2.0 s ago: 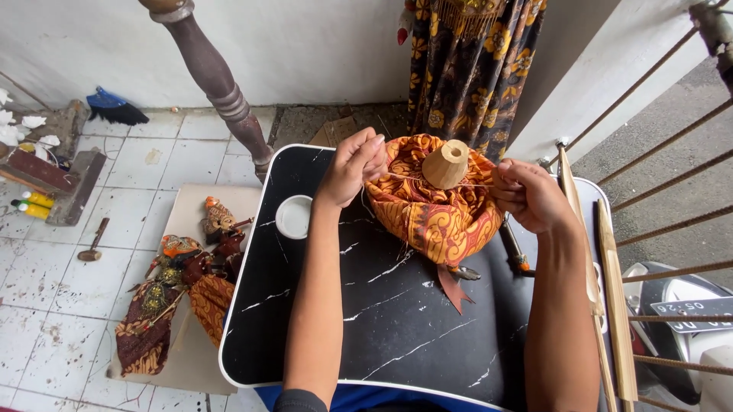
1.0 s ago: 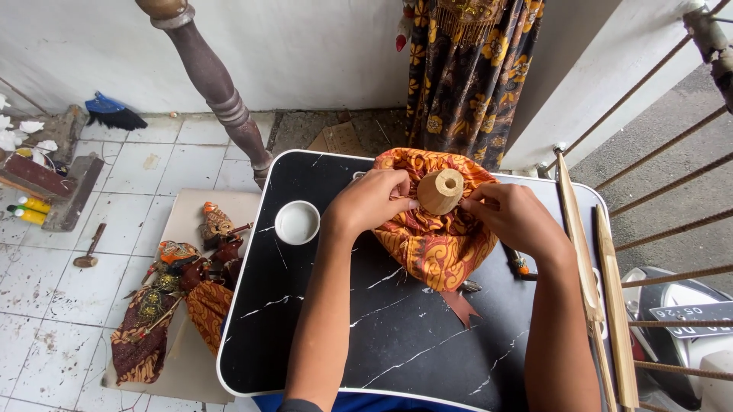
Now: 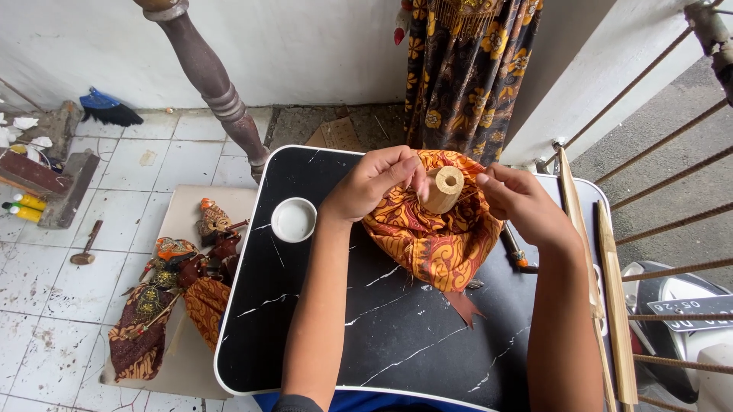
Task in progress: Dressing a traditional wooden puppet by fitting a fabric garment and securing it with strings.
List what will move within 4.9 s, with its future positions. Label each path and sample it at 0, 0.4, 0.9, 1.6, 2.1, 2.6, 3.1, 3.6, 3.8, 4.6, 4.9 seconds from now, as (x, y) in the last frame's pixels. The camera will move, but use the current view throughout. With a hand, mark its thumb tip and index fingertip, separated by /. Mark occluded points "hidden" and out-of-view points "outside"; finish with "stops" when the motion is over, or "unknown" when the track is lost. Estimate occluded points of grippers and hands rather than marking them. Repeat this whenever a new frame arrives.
thin white string: (441, 211) (438, 211) (451, 196) (454, 196) (448, 194) (492, 193) (497, 201) (486, 209) (463, 204) (440, 209) (434, 197)
left hand: (425, 159)/(412, 191) (414, 155)/(399, 179) (399, 148)/(390, 174) (442, 189)/(440, 200) (441, 155)/(436, 158) (478, 198)/(488, 168) (490, 210)/(488, 139) (479, 208)/(501, 159) (444, 197)/(470, 168) (421, 219)/(420, 193) (423, 201)/(414, 181)
right hand: (479, 179)/(491, 202) (478, 176)/(496, 194) (479, 169)/(495, 187) (466, 195)/(455, 199) (456, 206)/(455, 223) (506, 189)/(489, 202) (503, 190)/(504, 214) (493, 210)/(498, 236) (493, 204)/(494, 225) (466, 220)/(462, 202) (446, 203)/(453, 190)

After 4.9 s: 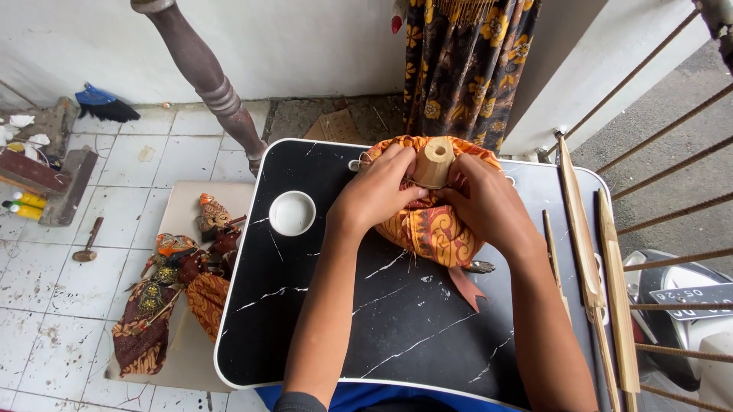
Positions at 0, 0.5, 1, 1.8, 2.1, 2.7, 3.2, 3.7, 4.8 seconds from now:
wooden puppet with orange batik garment: (434, 203) (424, 188) (426, 195) (429, 199) (430, 201) (427, 195) (423, 188) (429, 195) (437, 204)
thin white string: (433, 190) (422, 173) (421, 183) (421, 186) (427, 191) (406, 179) (404, 168) (405, 174) (430, 199)
left hand: (421, 194)/(413, 174) (406, 173)/(403, 169) (403, 192)/(403, 195) (399, 177)/(392, 180) (423, 167)/(416, 183) (395, 130)/(393, 147) (379, 122)/(380, 138) (396, 133)/(395, 149) (407, 206)/(402, 186)
right hand: (445, 196)/(453, 182) (428, 177)/(441, 173) (441, 191)/(435, 187) (448, 197)/(438, 193) (443, 196)/(443, 200) (445, 184)/(470, 208) (444, 171)/(470, 196) (460, 169)/(481, 195) (462, 209)/(456, 205)

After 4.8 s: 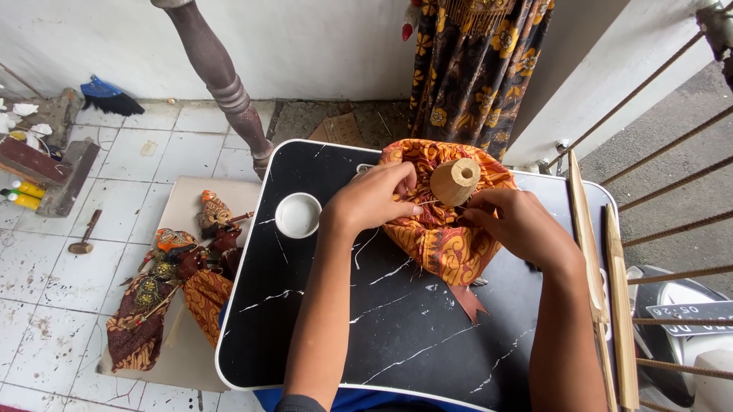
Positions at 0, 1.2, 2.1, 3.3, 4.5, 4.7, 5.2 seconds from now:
thin white string: (439, 205) (480, 173) (451, 185) stops
left hand: (416, 211)/(411, 192) (441, 172)/(455, 169) (444, 170)/(440, 182) (448, 179)/(459, 171) (445, 187)/(451, 183) (444, 186)/(446, 170) (447, 185)/(448, 168)
right hand: (471, 216)/(465, 213) (516, 172)/(515, 190) (460, 194)/(460, 204) (460, 181)/(468, 167) (454, 184)/(455, 177) (454, 186)/(455, 180) (452, 178)/(450, 177)

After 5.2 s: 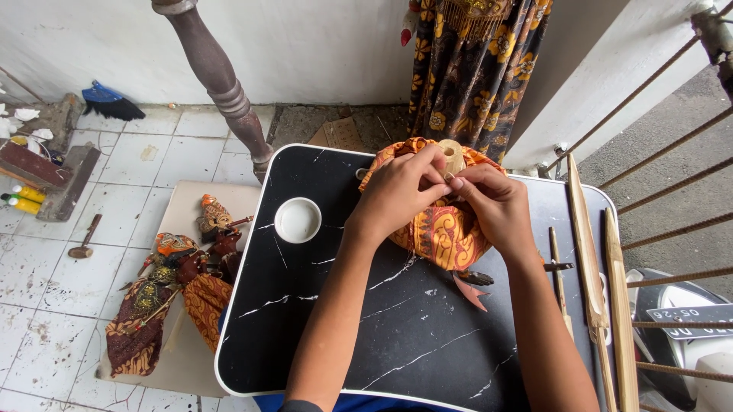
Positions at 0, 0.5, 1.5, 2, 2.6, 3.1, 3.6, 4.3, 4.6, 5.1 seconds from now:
wooden puppet with orange batik garment: (442, 209) (442, 209) (442, 209) (442, 209) (442, 209) (442, 209) (443, 212) (439, 200) (440, 194) (450, 206)
thin white string: (449, 182) (451, 183) (454, 177) (451, 176) (450, 178) (438, 201) (438, 202) (433, 186) (431, 181) (461, 191)
left hand: (445, 187)/(445, 170) (439, 185)/(442, 169) (442, 181)/(445, 167) (438, 172)/(447, 172) (442, 174)/(449, 178) (402, 191)/(403, 192) (421, 172)/(424, 176) (408, 161)/(409, 164) (408, 159)/(408, 161) (461, 185)/(465, 143)
right hand: (450, 180)/(448, 179) (457, 187)/(451, 188) (463, 182)/(457, 180) (459, 179)/(457, 181) (459, 176)/(461, 178) (473, 195)/(478, 190) (473, 183)/(479, 183) (473, 182)/(480, 181) (473, 177)/(480, 176) (470, 176)/(477, 174)

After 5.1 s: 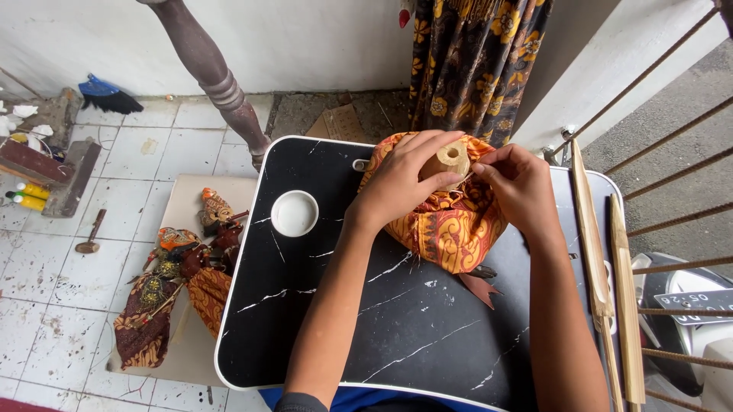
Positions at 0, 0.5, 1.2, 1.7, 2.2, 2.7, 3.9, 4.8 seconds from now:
wooden puppet with orange batik garment: (444, 204) (437, 172) (421, 130) (432, 145) (446, 156) (453, 198) (449, 187) (446, 183)
thin white string: (460, 183) hidden hidden hidden hidden (398, 243) stops
left hand: (460, 177)/(463, 133) (399, 132)/(395, 99) (372, 124)/(376, 114) (390, 164)/(390, 164) (401, 188)/(393, 194) (433, 222)/(418, 236) (452, 176)/(436, 178) (436, 188)/(451, 143)
right hand: (471, 167)/(478, 164) (548, 134)/(552, 130) (468, 172)/(488, 132) (481, 168)/(517, 117) (491, 163)/(527, 116) (479, 162)/(495, 139) (483, 168)/(472, 143) (479, 191)/(482, 149)

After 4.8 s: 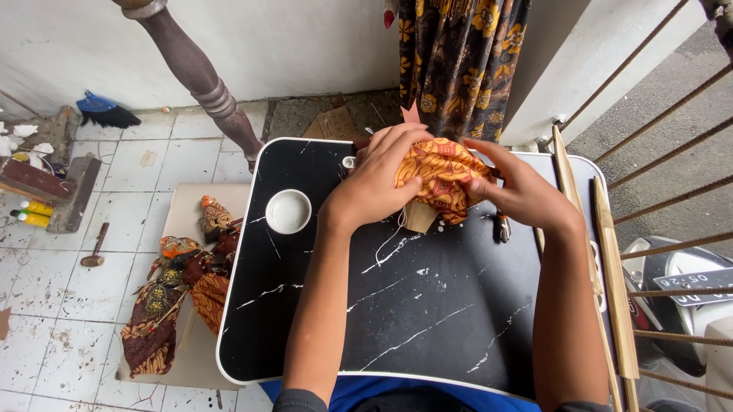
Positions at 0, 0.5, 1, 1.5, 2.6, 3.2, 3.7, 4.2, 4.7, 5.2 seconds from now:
wooden puppet with orange batik garment: (433, 179) (439, 178) (411, 172) (411, 172) (411, 172) (411, 172) (411, 172) (427, 164) (425, 160) (424, 168)
long tapered wooden rod: (586, 246) (586, 246) (586, 246) (582, 254) (690, 234) (539, 178) (522, 202) (493, 218) (486, 251) (460, 260)
left hand: (419, 182)/(430, 138) (473, 155)/(474, 141) (593, 189)/(600, 177) (575, 193)/(577, 190) (554, 119)/(555, 111) (538, 182)/(536, 152) (477, 195)/(496, 168) (442, 171)/(443, 130) (442, 156)/(444, 125) (433, 194)/(444, 134)
right hand: (459, 183)/(462, 143) (532, 143)/(523, 123) (590, 195)/(588, 174) (570, 225)/(583, 198) (653, 191)/(661, 191) (560, 158)/(586, 120) (534, 162)/(557, 119) (504, 168)/(519, 121) (481, 190)/(486, 136) (454, 202)/(449, 161)

